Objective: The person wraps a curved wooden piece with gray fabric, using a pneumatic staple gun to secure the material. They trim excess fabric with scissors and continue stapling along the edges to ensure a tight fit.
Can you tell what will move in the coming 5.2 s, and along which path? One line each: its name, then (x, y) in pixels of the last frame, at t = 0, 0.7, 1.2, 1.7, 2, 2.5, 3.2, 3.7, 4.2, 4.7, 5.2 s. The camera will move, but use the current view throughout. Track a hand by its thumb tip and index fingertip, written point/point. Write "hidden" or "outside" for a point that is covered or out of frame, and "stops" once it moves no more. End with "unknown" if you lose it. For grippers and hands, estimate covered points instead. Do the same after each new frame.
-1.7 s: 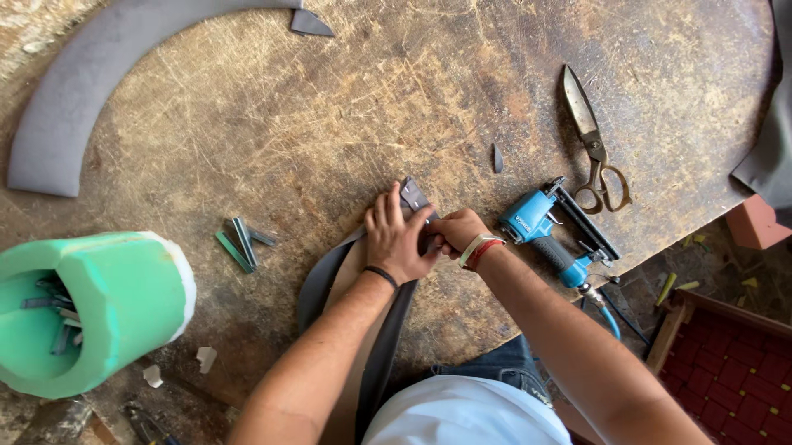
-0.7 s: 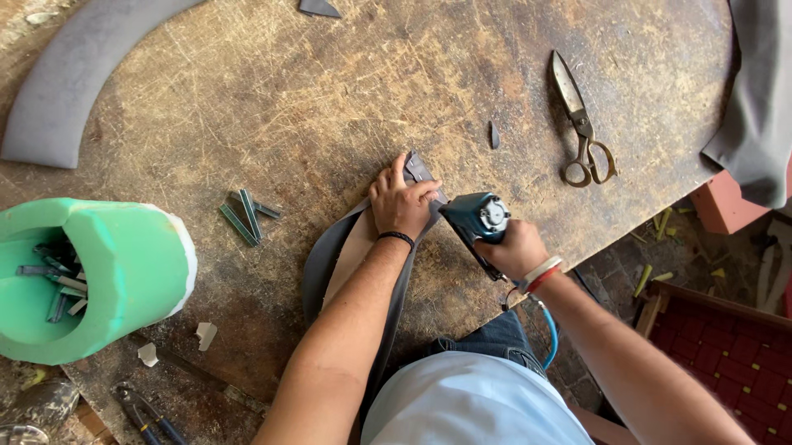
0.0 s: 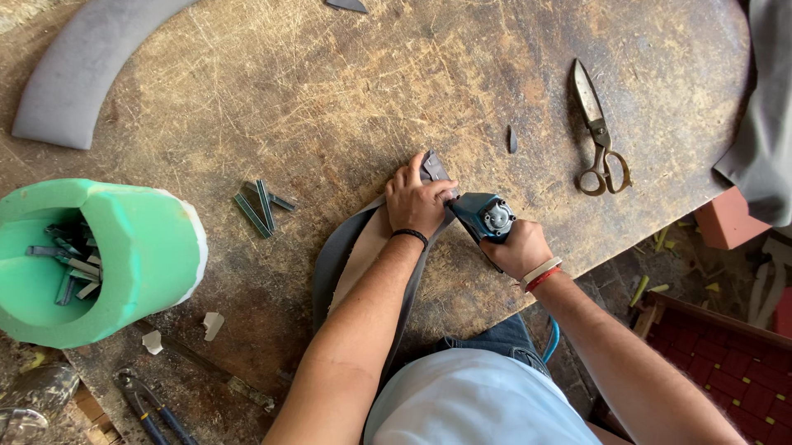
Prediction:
curved wooden piece wrapped in gray fabric: (354, 300) (354, 298) (330, 313) (319, 232) (322, 231) (338, 231) (331, 236) (323, 230) (322, 233) (321, 231) (320, 222)
blue pneumatic staple gun: (486, 225) (529, 225) (533, 215) stops
large brass-handled scissors: (598, 130) (598, 130) (582, 114) (598, 122) (544, 198) (479, 203) (452, 248) (452, 264) (420, 290) (393, 332) (406, 330)
left hand: (451, 194)/(451, 187) (436, 186)/(443, 173) (366, 317)/(317, 284) (401, 199)/(375, 174) (401, 175)/(396, 171) (426, 187)/(419, 194) (390, 222)/(385, 230) (372, 250)/(367, 243) (368, 260)/(361, 265) (350, 318)/(345, 331) (341, 338)/(332, 329)
right hand: (487, 242)/(504, 242) (520, 243)/(533, 215) (570, 165)/(577, 136) (580, 153)/(580, 162) (551, 227)/(566, 241) (500, 226)/(549, 230) (460, 258)/(490, 266) (473, 272)/(502, 285) (446, 299)/(474, 298) (424, 330)/(456, 327) (440, 322)/(471, 326)

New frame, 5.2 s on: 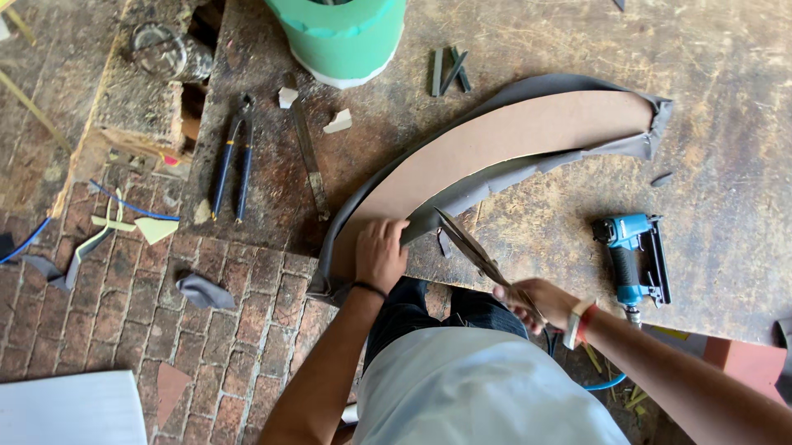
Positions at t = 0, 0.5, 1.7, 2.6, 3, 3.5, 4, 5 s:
curved wooden piece wrapped in gray fabric: (470, 146) (466, 147) (456, 173) (598, 182) (584, 168) (567, 169) (562, 172) (576, 160)
blue pneumatic staple gun: (632, 257) (632, 257) (632, 257) (632, 257) (632, 257) (650, 271) (613, 290) (759, 127)
large brass-handled scissors: (485, 265) (446, 281) (689, 184) (749, 173) stops
left hand: (400, 246)/(402, 232) (389, 257)/(381, 261) (411, 165)/(409, 173) (636, 117)/(619, 106) (682, 83)/(680, 84) (664, 116)/(679, 89) (660, 112)/(679, 82) (656, 116)/(686, 81)
right hand: (497, 289)/(514, 314) (455, 317)/(484, 325) (652, 198)/(661, 202) (639, 161)/(662, 140) (635, 140)/(669, 119) (580, 246)/(585, 251) (567, 301)/(602, 287) (716, 149)/(724, 161)

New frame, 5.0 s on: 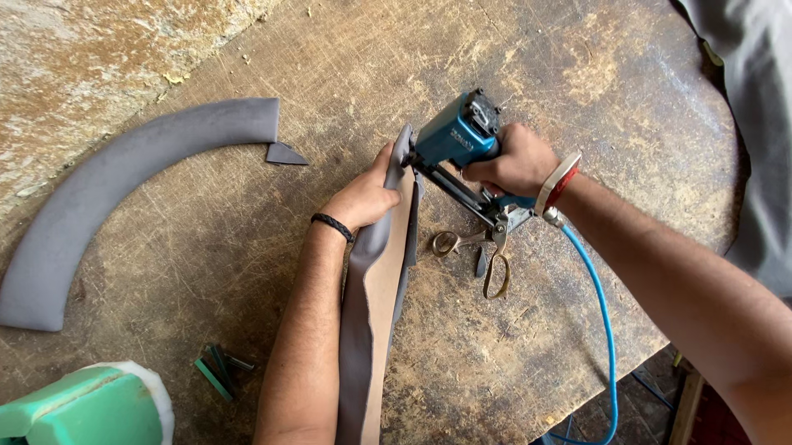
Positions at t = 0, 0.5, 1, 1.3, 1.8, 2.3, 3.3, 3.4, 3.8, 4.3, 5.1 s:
curved wooden piece wrapped in gray fabric: (371, 303) (371, 309) (367, 323) (368, 318) (374, 309) (373, 309) (371, 262) (377, 260) (380, 256) (384, 270) (377, 287)
blue pneumatic staple gun: (470, 158) (461, 172) (453, 273) (466, 237) (459, 200) (471, 221) (450, 241) (468, 199) (467, 148) (467, 234) (466, 218)
left hand: (397, 195)/(393, 133) (397, 211)/(392, 141) (375, 216)/(375, 176) (393, 233)/(376, 173) (395, 242)/(377, 171) (383, 247)/(374, 172) (389, 176)/(363, 128) (392, 190)/(362, 134) (395, 198)/(365, 128) (361, 254)/(363, 183) (394, 255)/(361, 180)
right hand: (471, 175)/(487, 183) (467, 195)/(478, 197) (454, 292)/(467, 278) (466, 256)/(482, 245) (462, 220)/(476, 211) (467, 244)/(486, 236) (448, 260)/(455, 237) (470, 222)/(479, 210) (463, 174)/(478, 166) (469, 256)/(471, 230) (461, 237)/(478, 219)

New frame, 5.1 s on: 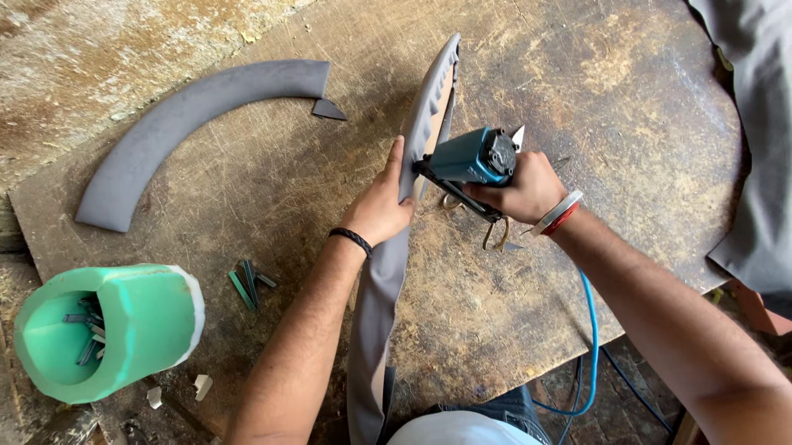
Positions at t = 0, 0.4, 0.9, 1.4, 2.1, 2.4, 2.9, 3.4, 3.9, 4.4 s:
curved wooden piece wrapped in gray fabric: (394, 229) (396, 232) (377, 241) (382, 247) (378, 256) (375, 254) (383, 260) (375, 283) (371, 276) (386, 277)
blue pneumatic staple gun: (476, 168) (464, 204) (437, 249) (446, 224) (430, 299) (445, 265) (437, 295) (430, 324) (423, 302) (432, 337)
left hand: (412, 204)/(392, 134) (423, 223)/(389, 140) (383, 236)/(365, 186) (395, 247)/(371, 179) (372, 275)/(351, 231) (380, 281)/(353, 226) (397, 305)/(357, 233) (368, 317)/(346, 277) (379, 320)/(342, 276) (373, 353)/(351, 293)
right hand: (472, 193)/(489, 183) (464, 230)/(483, 220) (441, 271)/(465, 265) (445, 249)/(482, 244) (435, 317)/(451, 305) (442, 291)/(466, 277) (441, 315)/(463, 302) (429, 344)/(451, 331) (419, 328)/(456, 319) (439, 358)/(453, 341)

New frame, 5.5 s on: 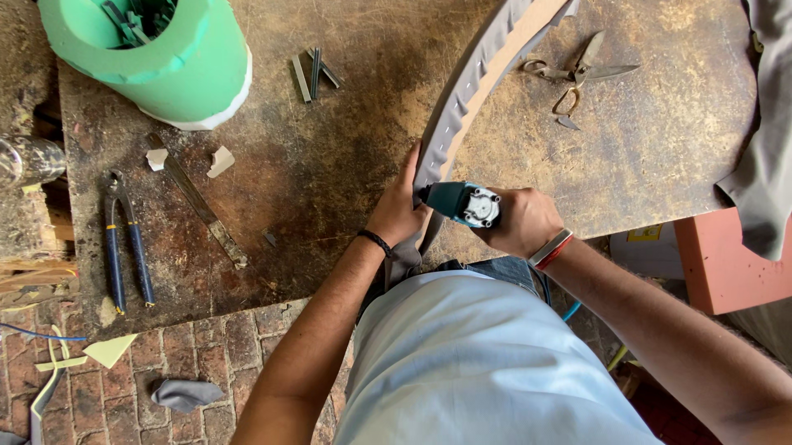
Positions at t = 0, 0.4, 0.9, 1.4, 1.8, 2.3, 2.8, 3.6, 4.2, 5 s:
curved wooden piece wrapped in gray fabric: (452, 124) (438, 125) (440, 116) (439, 116) (429, 109) (427, 103) (424, 109) (538, 97) outside (421, 140)
blue pneumatic staple gun: (468, 205) (453, 228) (444, 212) (439, 239) (445, 229) (413, 241) (535, 190) (557, 168) stops
left hand: (423, 207)/(412, 142) (399, 215)/(409, 200) (420, 230)/(394, 184) (428, 234)/(393, 185) (389, 206)/(394, 181) (382, 195)/(396, 173) (404, 216)/(397, 194) (383, 180)/(422, 146) (444, 55)/(411, 35) (402, 192)/(390, 188)
right hand: (478, 222)/(483, 204) (467, 243)/(468, 226) (465, 225)/(471, 211) (463, 248)/(464, 234) (460, 250)/(478, 239) (435, 259)/(446, 241) (525, 209)/(536, 193) (580, 77)/(569, 32) outside (419, 175)/(380, 137)

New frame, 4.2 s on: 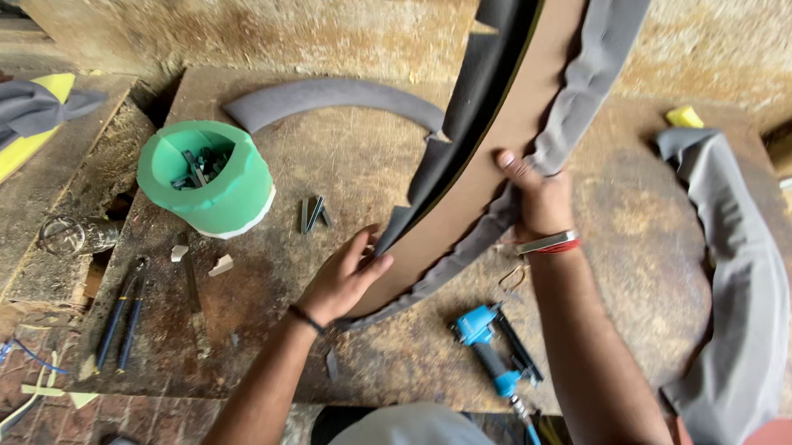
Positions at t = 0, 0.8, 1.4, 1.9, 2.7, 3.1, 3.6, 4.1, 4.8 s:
curved wooden piece wrapped in gray fabric: (501, 155) (394, 288) (410, 309) (415, 297) (394, 315) (391, 320) (390, 321) (396, 307) (392, 302)
blue pneumatic staple gun: (497, 349) (497, 349) (497, 349) (497, 349) (491, 350) (431, 330) (440, 343) (463, 338) (463, 338)
left hand: (386, 259)/(377, 230) (369, 328)/(363, 320) (388, 356)/(374, 346) (388, 325)/(393, 300) (388, 328)/(391, 282) (384, 331)/(389, 285) (378, 341)/(395, 283) (410, 304)/(404, 266) (382, 334)/(377, 293)
right hand: (502, 159)/(515, 133) (381, 320)/(359, 280) (397, 333)/(397, 330) (399, 328)/(401, 327) (478, 372)/(500, 356) (426, 347)/(439, 346) (426, 357)/(445, 354) (398, 320)/(386, 325) (395, 316)/(379, 318)

